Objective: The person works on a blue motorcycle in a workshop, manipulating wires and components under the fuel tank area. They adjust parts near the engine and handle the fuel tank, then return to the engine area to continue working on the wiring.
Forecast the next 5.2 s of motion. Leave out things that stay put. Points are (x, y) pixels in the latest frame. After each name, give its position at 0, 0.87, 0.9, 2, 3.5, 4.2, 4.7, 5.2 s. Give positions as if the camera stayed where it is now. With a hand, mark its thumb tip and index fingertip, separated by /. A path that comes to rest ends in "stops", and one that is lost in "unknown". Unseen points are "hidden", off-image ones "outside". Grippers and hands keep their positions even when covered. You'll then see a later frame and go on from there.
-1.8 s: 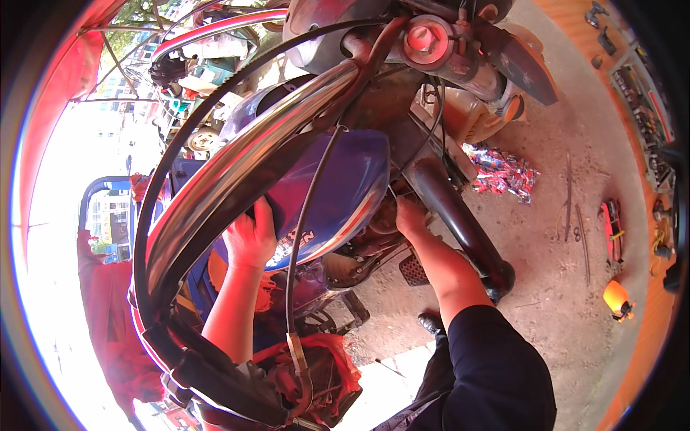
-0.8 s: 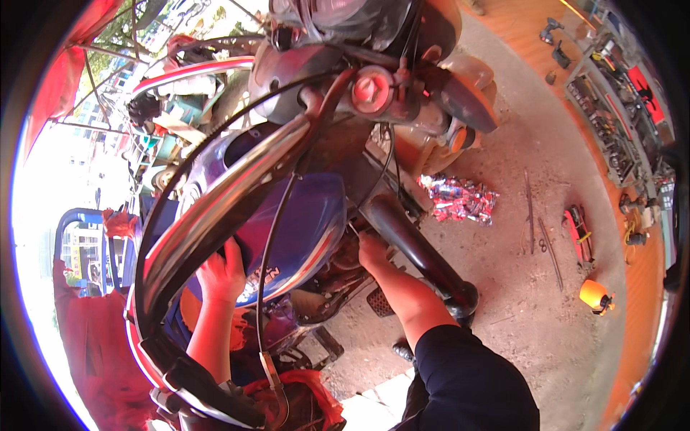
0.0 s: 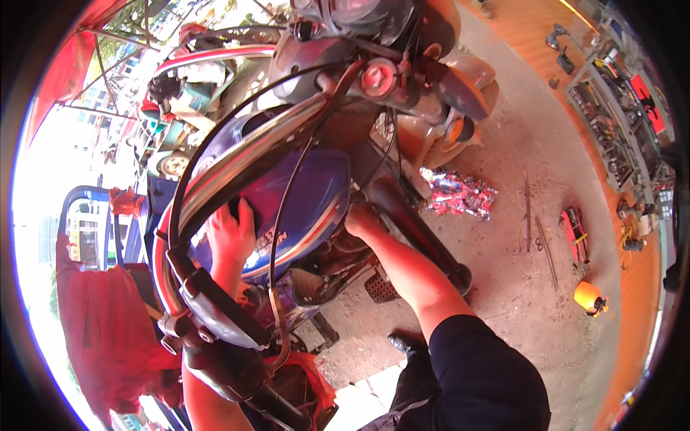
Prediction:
left hand: (245, 201)/(234, 183) (245, 198)/(241, 180) (244, 200)/(240, 183) (260, 212)/(237, 189) (242, 208)/(233, 190) (243, 207)/(231, 182) (240, 209)/(228, 185) (238, 207)/(227, 182)
right hand: (352, 221)/(355, 220) (368, 218)/(369, 218) (366, 220)/(367, 220) (365, 226)/(366, 226) (360, 227)/(363, 222) (364, 228)/(365, 228) (364, 234)/(366, 232) (361, 228)/(363, 222)

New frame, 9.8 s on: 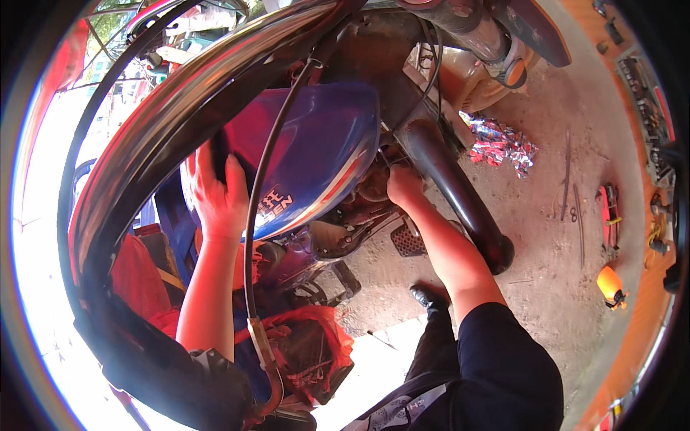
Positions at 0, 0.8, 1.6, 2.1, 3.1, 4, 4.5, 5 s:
small steel wrench: (385, 159) (387, 157) (388, 156) (387, 153) (383, 152) (383, 146) (388, 151) (390, 157)

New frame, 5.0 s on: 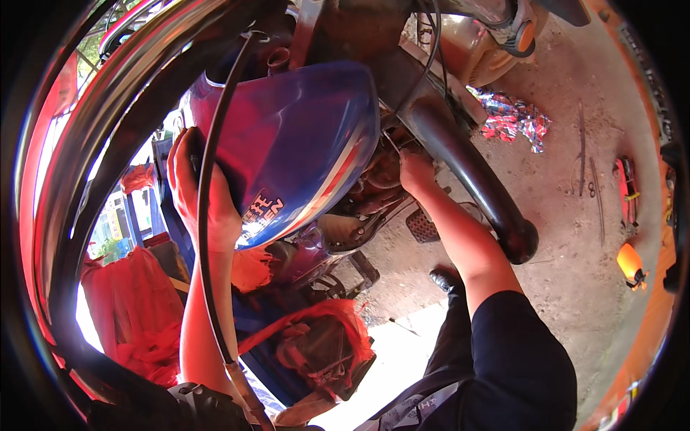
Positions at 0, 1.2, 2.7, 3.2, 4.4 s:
small steel wrench: (394, 144) (386, 144) (397, 143) (390, 145) (625, 255)
left hand: (209, 167)/(190, 134) (211, 171)/(195, 141) (213, 168)/(191, 134) (213, 168)/(192, 136) (238, 207)/(215, 192)
right hand: (402, 158)/(403, 157) (397, 165)/(400, 164) (404, 158)/(406, 158) (401, 160)/(399, 157) (623, 268)/(620, 271)

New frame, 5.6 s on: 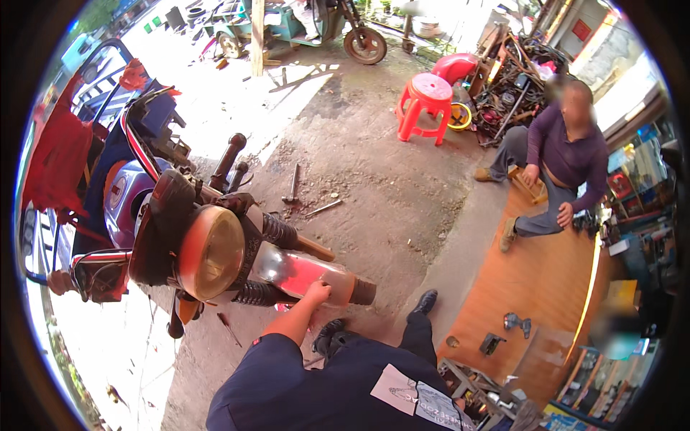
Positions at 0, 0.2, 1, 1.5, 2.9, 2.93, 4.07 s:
small steel wrench: hidden hidden (409, 109) (263, 79) (228, 214) (228, 217) hidden
left hand: (328, 287)/(331, 287) (340, 298)/(342, 301) (314, 149)/(318, 154) (268, 88)/(280, 88) (233, 207)/(231, 211) (232, 210)/(230, 214) (211, 226)/(208, 231)
right hand: (454, 394)/(453, 393) (506, 335)/(504, 336) (417, 105)/(413, 104) (272, 72)/(266, 74) (121, 175)/(116, 188) (121, 174)/(116, 187) unknown

